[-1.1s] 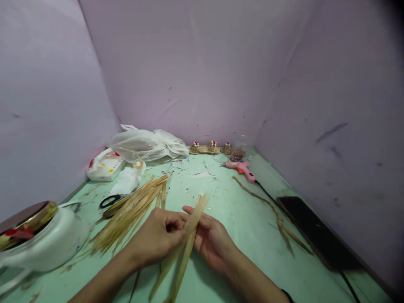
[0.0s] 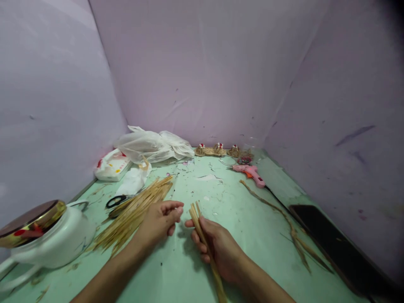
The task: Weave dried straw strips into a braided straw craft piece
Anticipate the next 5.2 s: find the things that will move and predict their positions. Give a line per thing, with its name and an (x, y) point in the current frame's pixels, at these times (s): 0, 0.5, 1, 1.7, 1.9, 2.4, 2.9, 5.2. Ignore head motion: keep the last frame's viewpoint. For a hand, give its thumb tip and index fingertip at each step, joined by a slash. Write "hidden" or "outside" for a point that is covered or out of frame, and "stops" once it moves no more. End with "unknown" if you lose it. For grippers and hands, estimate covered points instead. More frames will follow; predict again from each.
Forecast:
small bunch of dried straw strips: (210, 257) (202, 260) (203, 262) (204, 265) (209, 273) (220, 280) outside hidden
left hand: (183, 208)/(183, 208) (188, 221)/(185, 210) (189, 218)/(185, 217) (191, 224)/(186, 224) (196, 229)/(190, 231) (195, 228)/(195, 227) (198, 227)/(197, 237) unknown
right hand: (199, 215)/(188, 224) (189, 224)/(185, 236) (188, 230)/(182, 238) (191, 225)/(178, 239) (191, 227)/(186, 241) (193, 231)/(189, 242) (194, 231)/(187, 241) unknown

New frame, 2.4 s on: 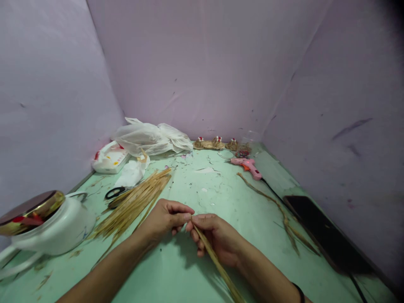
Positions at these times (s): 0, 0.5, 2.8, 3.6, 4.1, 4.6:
small bunch of dried straw strips: (217, 263) (232, 287) hidden hidden hidden (198, 237)
left hand: (194, 217)/(193, 216) (196, 216)/(195, 225) unknown

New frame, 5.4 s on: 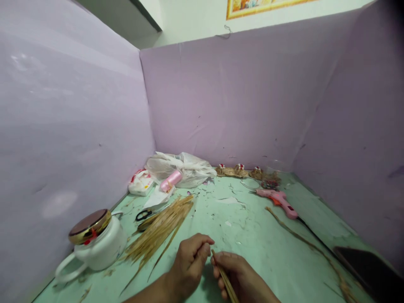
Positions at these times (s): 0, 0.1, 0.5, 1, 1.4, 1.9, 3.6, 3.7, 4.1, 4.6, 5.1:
small bunch of dried straw strips: (227, 285) (228, 284) (231, 283) (237, 279) outside outside outside outside outside (251, 299) outside
pink thread spool: (170, 181) (170, 181) (176, 176) (180, 164) (208, 228) (211, 233) (220, 236) (220, 236) (221, 235) (225, 235) (224, 228)
left hand: (208, 247)/(213, 248) (203, 239)/(207, 239) (179, 177)/(177, 175) (187, 172)/(181, 166) (201, 215)/(204, 207) (205, 221)/(208, 215) (208, 228)/(205, 209) (209, 228)/(205, 208) (211, 233)/(204, 212) (206, 221)/(205, 209) (207, 225)/(204, 201)
right hand: (214, 254)/(213, 263) (214, 253)/(213, 263) (216, 253)/(215, 262) (225, 245)/(222, 253) (247, 233)/(248, 241) (232, 237)/(227, 252) (238, 241)/(233, 226) unknown

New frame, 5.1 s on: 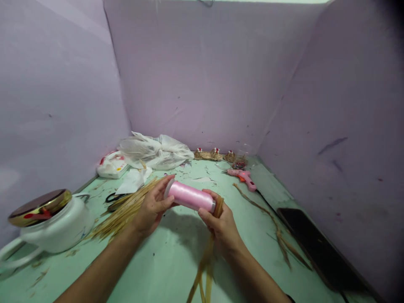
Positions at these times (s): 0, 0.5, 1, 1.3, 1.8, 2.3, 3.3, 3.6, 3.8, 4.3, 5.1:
small bunch of dried straw strips: (208, 252) (207, 253) (212, 248) (213, 250) (215, 258) (212, 256) (212, 254) (210, 259) (207, 262) (209, 262) (210, 251)
pink thread spool: (190, 197) (189, 199) (193, 203) (196, 216) (200, 213) (199, 214) (178, 191) (177, 190) (177, 190) (182, 193) (173, 187)
left hand: (175, 197)/(175, 178) (175, 197)/(174, 181) (182, 216)/(182, 198) (194, 242)/(194, 228) (194, 232)/(197, 211) (199, 237)/(199, 218) (167, 197)/(190, 199) (168, 196)/(187, 194) (171, 196)/(187, 194) (180, 204)/(186, 203) (168, 193)/(178, 188)
right hand: (200, 210)/(203, 193) (198, 212)/(203, 194) (207, 202)/(208, 194) (204, 201)/(205, 194) (205, 201)/(210, 209) (203, 201)/(210, 212) (208, 198)/(204, 198) (199, 207)/(199, 210) (186, 221)/(193, 216) (194, 214)/(193, 213) (201, 206)/(199, 208)

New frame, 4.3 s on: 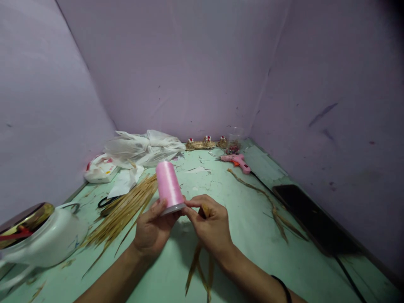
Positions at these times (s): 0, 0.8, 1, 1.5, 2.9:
small bunch of dried straw strips: (202, 252) (203, 241) (201, 250) (201, 253) (212, 239)
pink thread spool: (169, 188) (159, 183) (160, 187) (168, 191) (158, 186)
left hand: (168, 200)/(175, 198) (154, 190)/(165, 183) (155, 192)/(164, 187) (162, 195)/(174, 195) (152, 191)/(164, 185)
right hand: (185, 207)/(183, 207) (191, 197)/(190, 200) (181, 209)/(182, 204) (183, 207)/(182, 208) (213, 186)/(215, 188)

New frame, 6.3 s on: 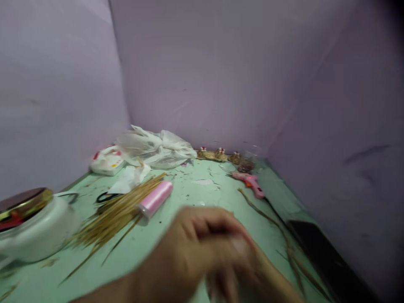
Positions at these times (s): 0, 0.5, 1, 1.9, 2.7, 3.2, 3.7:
small bunch of dried straw strips: (236, 263) (247, 279) (245, 283) (242, 253) (236, 285) (236, 290) (241, 285)
left hand: (227, 224)/(229, 226) (212, 214)/(208, 220) (184, 188)/(183, 181) (180, 183)/(178, 181) (198, 196)/(196, 200) (213, 224)/(209, 228) (208, 212)/(202, 216)
right hand: (214, 222)/(220, 231) (224, 213)/(222, 219) (219, 220)/(220, 227) (215, 194)/(220, 201) (198, 236)/(203, 243) (201, 235)/(198, 243) (212, 223)/(212, 233)

